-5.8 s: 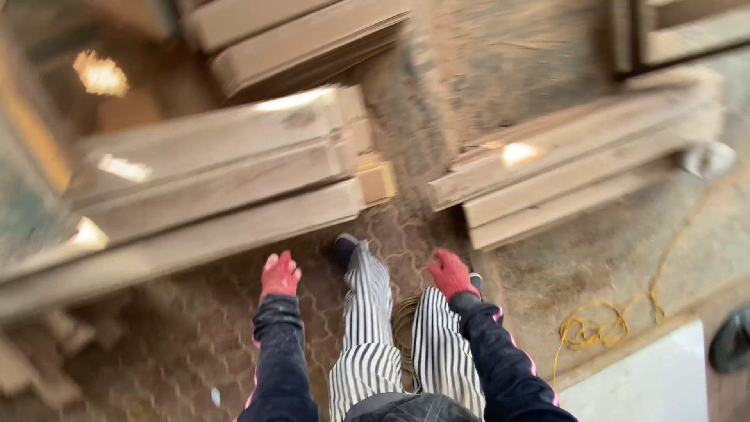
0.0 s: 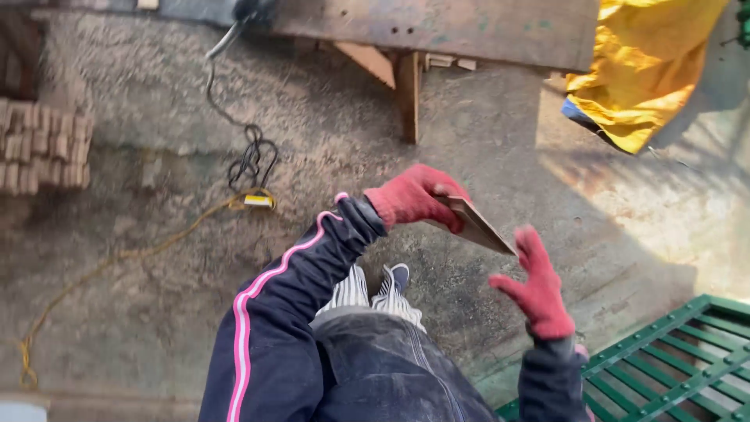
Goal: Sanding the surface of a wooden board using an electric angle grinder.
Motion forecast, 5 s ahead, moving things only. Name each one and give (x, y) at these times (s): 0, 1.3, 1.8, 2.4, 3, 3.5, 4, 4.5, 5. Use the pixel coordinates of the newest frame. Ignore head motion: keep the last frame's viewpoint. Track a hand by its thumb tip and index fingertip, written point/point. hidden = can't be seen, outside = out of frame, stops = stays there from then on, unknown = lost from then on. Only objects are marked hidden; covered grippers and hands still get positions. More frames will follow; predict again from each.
pinkish wooden board with knots: (478, 225) (300, 253) (253, 222) (146, 102) (142, 95) (117, 90) (174, 81) (157, 66) (147, 84)
left hand: (453, 229)/(465, 203) (195, 266)/(204, 260) (115, 223)/(129, 226) (60, 70)/(75, 74) (39, 66)/(47, 67) (28, 62)/(36, 75) outside outside outside

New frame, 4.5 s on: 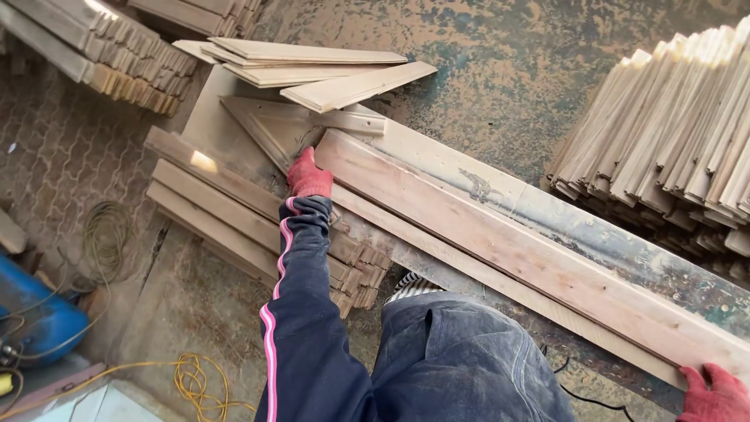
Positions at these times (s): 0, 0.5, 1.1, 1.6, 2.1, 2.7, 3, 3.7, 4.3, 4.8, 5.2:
pinkish wooden board with knots: (521, 253) (471, 239) (468, 247) (501, 263) (513, 266) stops
teal electric angle grinder: outside outside outside outside outside outside outside outside (479, 380) (466, 307) (460, 295)
left hand: (322, 176)/(314, 154) (318, 137)/(303, 135) (459, 197)/(458, 173) (695, 360)/(693, 339) (709, 377)/(713, 342) outside outside outside (506, 401)/(506, 358) (498, 323)/(494, 296) (490, 318)/(492, 291)
right hand: (683, 369)/(704, 369) (645, 320)/(681, 319) outside outside outside outside outside outside outside/(496, 390) (444, 347)/(475, 344) (433, 332)/(461, 334)

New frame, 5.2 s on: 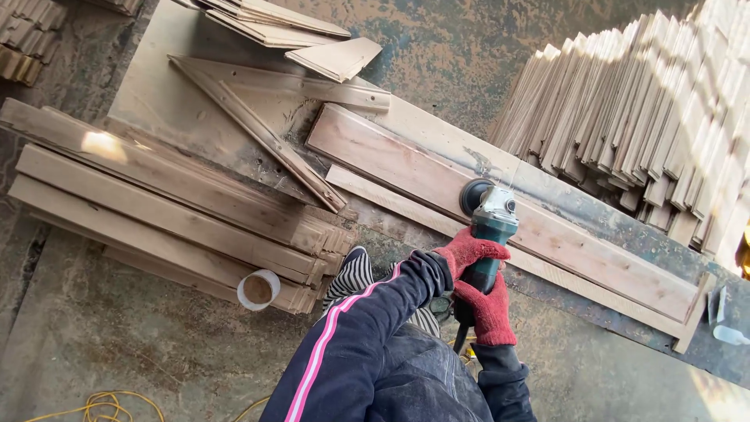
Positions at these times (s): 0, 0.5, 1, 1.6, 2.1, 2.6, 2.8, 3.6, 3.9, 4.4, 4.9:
teal electric angle grinder: (487, 240) (480, 237) (450, 215) (371, 170) (378, 170) (489, 218) (482, 216) (427, 198) (408, 190) (365, 180) (367, 181)
left hand: (512, 259)/(498, 238) (501, 256)/(488, 234) (470, 235)/(456, 216) (393, 181)/(382, 170) (399, 179)/(387, 170) (510, 232)/(493, 217) (504, 235)/(488, 220) (446, 213)/(437, 202) (429, 206)/(418, 196) (386, 194)/(378, 186) (391, 195)/(380, 187)
right hand: (455, 282)/(477, 280) (444, 274)/(467, 270) (421, 260)/(444, 251) (346, 223)/(371, 206) (349, 223)/(377, 205) (459, 260)/(481, 254) (452, 262)/(475, 255) (391, 247)/(416, 233) (371, 243)/(398, 226) (336, 239)/(364, 218) (337, 237)/(365, 215)

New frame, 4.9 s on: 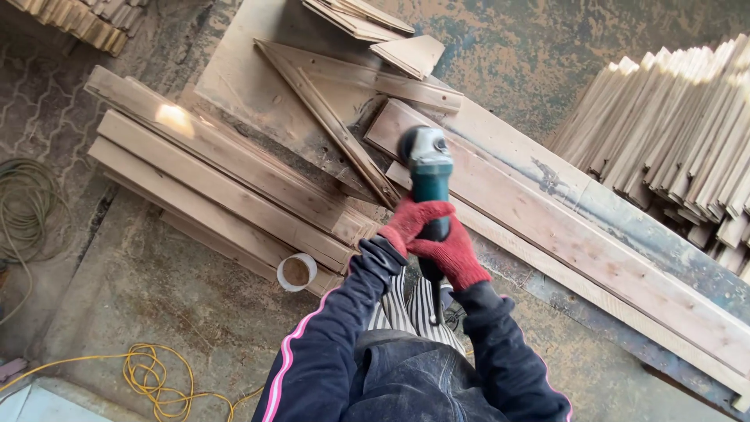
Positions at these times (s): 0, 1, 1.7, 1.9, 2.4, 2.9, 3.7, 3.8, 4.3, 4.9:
teal electric angle grinder: (430, 190) (600, 296) (458, 197) (466, 200) (577, 291) (532, 265) (506, 244) (534, 255) (558, 270) (427, 174)
left hand: (453, 207)/(439, 196) (613, 324)/(594, 297) (472, 211)/(456, 197) (477, 214)/(461, 202) (591, 320)/(572, 292) (546, 291)/(529, 269) (521, 260)/(501, 245) (545, 270)/(526, 253) (581, 299)/(559, 275) (449, 188)/(435, 180)
right hand: (396, 245)/(423, 224) (545, 324)/(566, 319) (431, 250)/(454, 227) (444, 256)/(465, 233) (520, 318)/(540, 313) (490, 310)/(511, 295) (487, 306)/(503, 283) (503, 310)/(519, 289) (512, 309)/(531, 300) (397, 233)/(419, 215)

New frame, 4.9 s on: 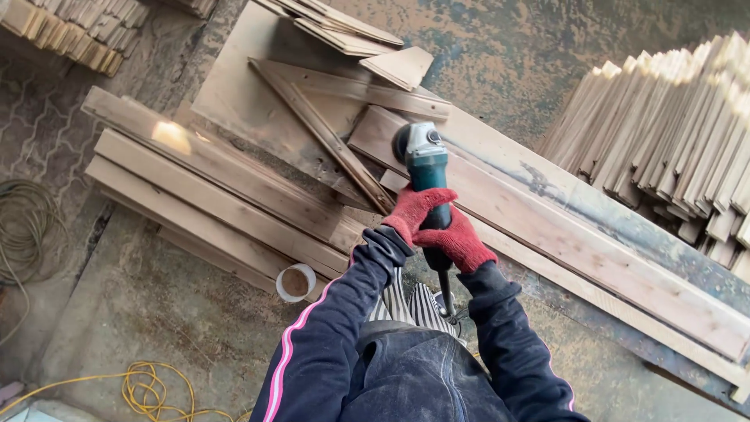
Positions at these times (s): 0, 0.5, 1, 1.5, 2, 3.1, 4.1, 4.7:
teal electric angle grinder: (429, 182) (409, 165) (443, 183) (510, 219) (573, 272) (559, 264) (406, 189) (458, 216)
left hand: (452, 194)/(437, 186) (430, 175)/(416, 174) (463, 193)/(447, 187) (532, 230)/(511, 220) (599, 297)/(573, 275) (583, 285)/(558, 264) (430, 194)/(415, 188) (478, 225)/(462, 216)
right hand: (404, 240)/(424, 222) (388, 226)/(407, 205) (423, 243)/(436, 221) (488, 275)/(501, 256) (534, 320)/(552, 306) (522, 314)/(537, 297) (403, 258)/(415, 231) (445, 284)/(457, 260)

